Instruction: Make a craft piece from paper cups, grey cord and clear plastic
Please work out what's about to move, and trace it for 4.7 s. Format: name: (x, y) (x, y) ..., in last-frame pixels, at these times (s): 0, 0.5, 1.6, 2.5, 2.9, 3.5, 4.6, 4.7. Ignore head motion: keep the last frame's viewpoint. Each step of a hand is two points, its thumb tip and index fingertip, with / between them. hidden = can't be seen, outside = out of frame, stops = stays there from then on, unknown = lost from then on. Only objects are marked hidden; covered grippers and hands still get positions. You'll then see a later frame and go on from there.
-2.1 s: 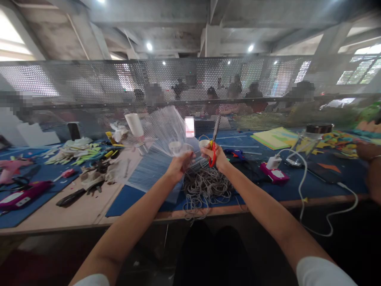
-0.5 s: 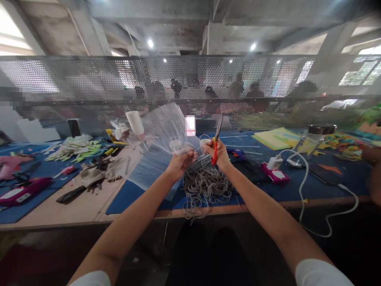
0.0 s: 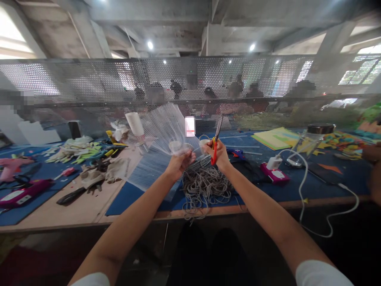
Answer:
red and yellow handled scissors: (215, 144) (214, 144) (215, 143) (214, 144) (214, 144) (205, 152) (199, 159) (201, 158)
translucent pleated plastic sheet: (167, 143) (166, 143) (166, 144) (166, 144) (166, 144) (157, 143) (151, 143) (151, 142)
left hand: (192, 152)/(192, 151) (192, 151)/(191, 151) (192, 151)/(192, 151) (191, 151)/(191, 151) (192, 151)/(191, 151) (181, 145)/(179, 145) (174, 141)/(172, 141) (175, 141)/(173, 141)
right hand: (202, 145)/(210, 145) (201, 146)/(209, 146) (202, 146)/(209, 145) (202, 146)/(209, 146) (202, 146)/(208, 146) (195, 151)/(199, 155) (192, 162)/(202, 165) (193, 160)/(201, 167)

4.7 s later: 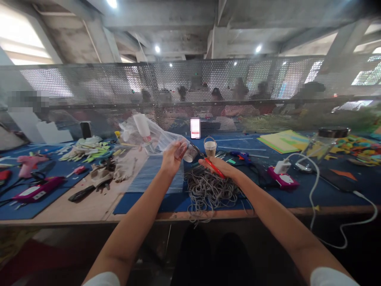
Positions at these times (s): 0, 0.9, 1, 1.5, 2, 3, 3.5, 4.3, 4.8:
translucent pleated plastic sheet: (158, 143) (163, 141) (163, 142) (165, 144) stops
left hand: (181, 142)/(179, 143) (186, 146)/(185, 144) (187, 147)/(186, 145) (190, 148)/(187, 146) (191, 147)/(188, 146) (193, 150)/(193, 146) (192, 149)/(192, 144) (191, 148)/(189, 146) (192, 149)/(192, 145)

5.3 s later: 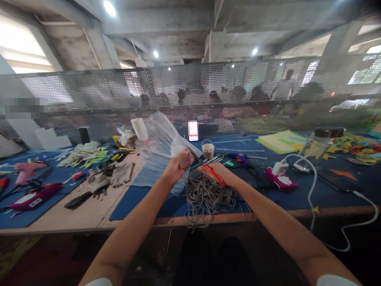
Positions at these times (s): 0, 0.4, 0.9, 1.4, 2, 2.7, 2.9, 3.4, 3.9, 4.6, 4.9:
red and yellow handled scissors: (205, 165) (205, 165) (205, 165) (216, 154) (223, 150) (225, 149) (225, 149) (221, 152) (219, 154) (222, 151) (221, 151)
translucent pleated plastic sheet: (166, 149) (165, 148) (164, 152) (167, 151) (172, 144) (174, 145) (180, 148) (182, 160) (186, 161) (188, 164) (186, 160)
left hand: (190, 153)/(189, 148) (189, 153)/(188, 149) (186, 152)/(184, 151) (194, 157)/(193, 148) (199, 161)/(202, 159) (193, 155)/(194, 156) (199, 160)/(202, 164) (185, 131)/(184, 130) (201, 140)/(203, 145) (189, 142)/(187, 143) (185, 143)/(179, 145)
right hand: (197, 169)/(210, 176) (197, 169)/(210, 176) (196, 169)/(210, 176) (206, 153)/(207, 165) (208, 157)/(216, 154) (212, 155)/(218, 153) (212, 155)/(219, 152) (208, 161)/(214, 157) (209, 165)/(213, 162) (212, 161)/(216, 158) (209, 159)/(216, 157)

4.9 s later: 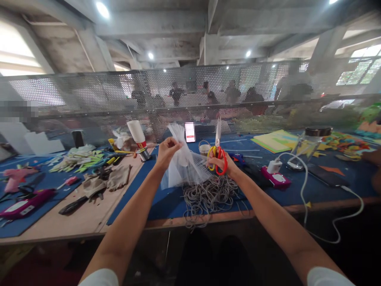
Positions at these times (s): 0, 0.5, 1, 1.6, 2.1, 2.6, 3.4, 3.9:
red and yellow handled scissors: (217, 151) (217, 149) (211, 146) (213, 144) (221, 140) (215, 147) stops
translucent pleated plastic sheet: (183, 161) (187, 154) (184, 160) (185, 161) (189, 162) stops
left hand: (182, 144)/(177, 146) (202, 156)/(191, 151) (196, 147)/(190, 123) (199, 141)/(201, 126) (194, 142)/(194, 145) (194, 149)/(192, 151) (198, 158)/(194, 156) (202, 159)/(199, 157)
right hand: (206, 160)/(213, 157) (200, 156)/(211, 152) (197, 156)/(206, 152) (201, 152)/(207, 149) (207, 142)/(216, 143) (200, 154)/(208, 150) (204, 150)/(212, 148) (202, 148)/(212, 147)

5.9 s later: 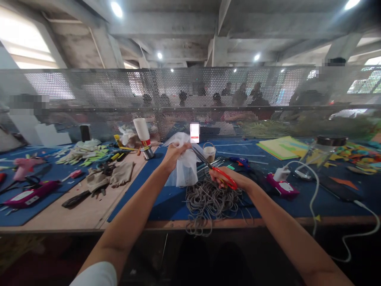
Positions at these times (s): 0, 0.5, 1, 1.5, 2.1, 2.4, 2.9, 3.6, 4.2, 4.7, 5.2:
left hand: (191, 145)/(188, 148) (191, 144)/(188, 147) (195, 148)/(192, 151) (198, 151)/(194, 152) (191, 146)/(194, 153) (191, 146)/(192, 152) (189, 144)/(186, 152) (188, 140)/(189, 146) (190, 141)/(189, 149) (193, 144)/(191, 151) (189, 144)/(185, 151)

